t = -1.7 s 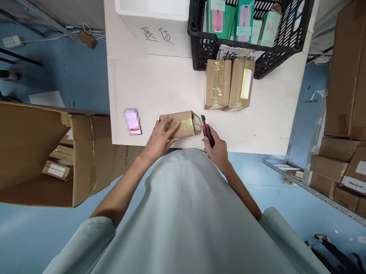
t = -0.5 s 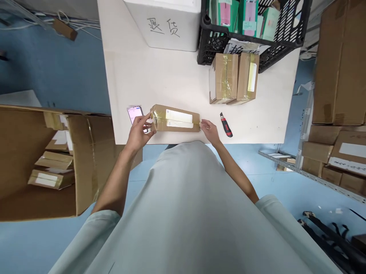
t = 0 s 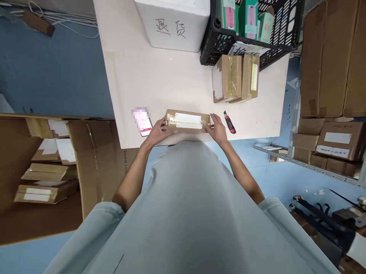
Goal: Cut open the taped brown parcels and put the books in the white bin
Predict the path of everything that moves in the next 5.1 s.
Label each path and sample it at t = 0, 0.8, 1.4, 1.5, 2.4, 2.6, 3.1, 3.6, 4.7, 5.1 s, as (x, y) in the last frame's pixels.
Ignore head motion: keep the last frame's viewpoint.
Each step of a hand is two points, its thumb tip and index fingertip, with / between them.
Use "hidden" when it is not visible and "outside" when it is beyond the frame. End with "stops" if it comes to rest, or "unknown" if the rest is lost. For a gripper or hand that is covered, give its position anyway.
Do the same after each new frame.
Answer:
blue picture book: hidden (188, 120) (188, 120) (188, 120) (188, 120) (188, 120) (188, 120) (188, 120) (185, 122) (181, 122)
translucent wrapping sheet: hidden hidden (191, 120) (191, 120) (191, 120) (191, 120) (191, 120) (191, 120) (187, 121) (183, 121)
left hand: (177, 131)/(172, 116) (175, 128)/(173, 116) (179, 136)/(179, 135) (183, 139)/(181, 136) (161, 118)/(152, 110) (158, 115)/(154, 111) (171, 123)/(169, 120) (175, 136)/(173, 108) (177, 134)/(173, 107) (177, 134)/(174, 108)
right hand: (205, 126)/(208, 114) (205, 108)/(207, 107) (205, 103)/(208, 107) (206, 104)/(210, 104) (207, 113)/(204, 112) (208, 118)/(203, 115) (201, 130)/(201, 132) (212, 133)/(212, 131) (190, 123)/(191, 121) (189, 121)/(189, 122)

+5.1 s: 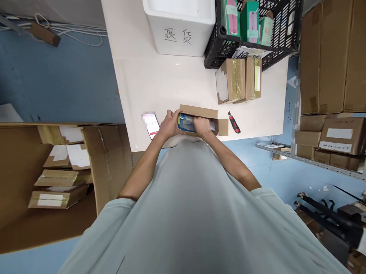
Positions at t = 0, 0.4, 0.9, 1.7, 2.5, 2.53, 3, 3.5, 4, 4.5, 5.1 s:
taped brown parcel with narrow white label: (198, 123) (199, 125) (213, 133) stops
blue picture book: (189, 123) (189, 125) (203, 111) (228, 100) (198, 68) (199, 68) (232, 79) (218, 97) (217, 79) (219, 72) (231, 89)
translucent wrapping sheet: (191, 123) (194, 125) (203, 119) (230, 108) (223, 84) (220, 92) (213, 125) stops
left hand: (186, 135)/(182, 111) (185, 136)/(185, 113) (194, 118)/(190, 87) (207, 80)/(199, 83) (178, 43)/(168, 44) (177, 40)/(168, 41) (218, 60)/(210, 59) (221, 90)/(214, 65) (199, 101)/(194, 97) (208, 98)/(199, 95) (214, 108)/(198, 92)
right hand: (197, 123)/(196, 123) (204, 128)/(204, 130) (218, 119)/(224, 128) (254, 104)/(243, 113) (231, 113)/(228, 112) (225, 116)/(222, 117) (232, 109)/(233, 93) (228, 95)/(222, 99) (235, 100)/(228, 103) (228, 94)/(229, 85) (239, 91)/(229, 82)

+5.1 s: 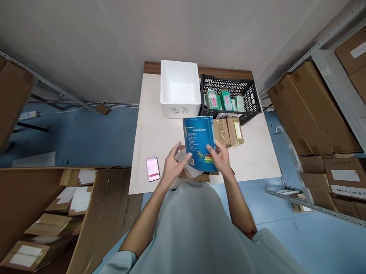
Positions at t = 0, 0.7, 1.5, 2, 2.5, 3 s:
blue picture book: (200, 144) (198, 148) (196, 145) (194, 145) (194, 152) (196, 140)
left hand: (193, 155)/(186, 144) (190, 153)/(186, 148) (173, 148)/(168, 139) (183, 155)/(179, 148) (176, 147)/(176, 151) (179, 149)/(171, 145)
right hand: (207, 144)/(204, 138) (211, 146)/(211, 138) (211, 148)/(206, 144) (210, 147)/(205, 146) (212, 147)/(209, 144) (214, 147)/(212, 139)

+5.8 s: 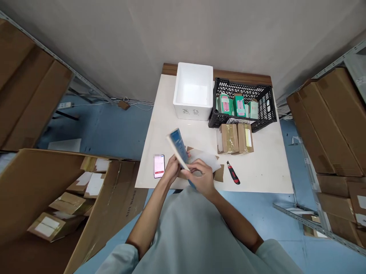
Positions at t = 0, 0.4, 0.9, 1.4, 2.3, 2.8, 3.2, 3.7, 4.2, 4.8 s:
taped brown parcel with narrow white label: (206, 169) (206, 169) (206, 169) (197, 168) (278, 230) (236, 215) stops
blue picture book: (180, 153) (198, 160) (195, 96) stops
translucent wrapping sheet: (205, 159) (205, 159) (205, 159) (205, 159) (273, 216) (276, 250) hidden hidden hidden hidden
taped brown parcel with white labels: (228, 139) (228, 139) (228, 139) (228, 139) (228, 139) (228, 139) (228, 139) (227, 137) (201, 150) (194, 163)
right hand: (182, 170)/(182, 166) (208, 154)/(208, 155) (216, 102)/(216, 101) (227, 170)/(222, 172) (291, 259)/(275, 235) outside/(287, 263) (255, 180)/(253, 177) (228, 146)/(228, 146) (215, 158)/(211, 155) (211, 165)/(210, 165)

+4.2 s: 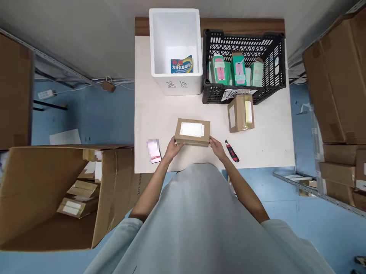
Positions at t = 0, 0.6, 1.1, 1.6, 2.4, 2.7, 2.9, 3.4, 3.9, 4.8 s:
taped brown parcel with white labels: (193, 132) (187, 147) (187, 146) (189, 151) (188, 153) (190, 156) (190, 155) (191, 153) (190, 146) (188, 151)
left hand: (184, 142)/(179, 135) (175, 152)/(173, 145) (176, 156)/(175, 149) (177, 156)/(175, 152) (173, 156)/(173, 152) (172, 163)/(174, 159) (174, 168)/(175, 160) (177, 161)/(177, 156) (178, 159)/(176, 153) (172, 153)/(172, 150)
right hand: (209, 139)/(206, 135) (205, 147)/(205, 147) (203, 154)/(203, 149) unknown

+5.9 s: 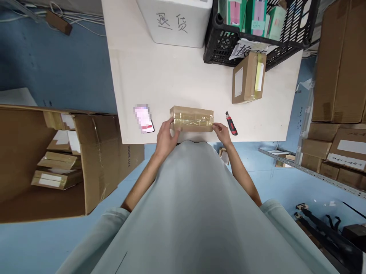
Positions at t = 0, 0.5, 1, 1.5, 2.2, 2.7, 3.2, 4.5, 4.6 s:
taped brown parcel with white labels: (192, 119) (173, 122) (183, 120) (185, 124) (186, 122) (185, 122) (186, 121) (192, 109) (193, 111)
taped brown parcel with yellowish label: (249, 78) (249, 78) (249, 78) (249, 78) (249, 78) (249, 78) (249, 78) (230, 78) (231, 78)
smartphone with lit screen: (144, 119) (144, 119) (144, 119) (144, 119) (143, 114) (143, 86) (146, 87) stops
left hand: (179, 128)/(174, 116) (155, 124)/(154, 121) (164, 124)/(163, 125) (167, 130)/(166, 131) (152, 125)/(131, 113) (151, 99)/(133, 84) (168, 109)/(162, 112) (218, 98)/(215, 90) (209, 98)/(205, 91)
right hand: (211, 124)/(210, 124) (185, 133)/(181, 128) (202, 121)/(202, 125) (205, 128)/(205, 131) (203, 120)/(207, 127) (204, 121)/(205, 127) (202, 121)/(200, 122) (233, 96)/(238, 92) (230, 104)/(237, 100)

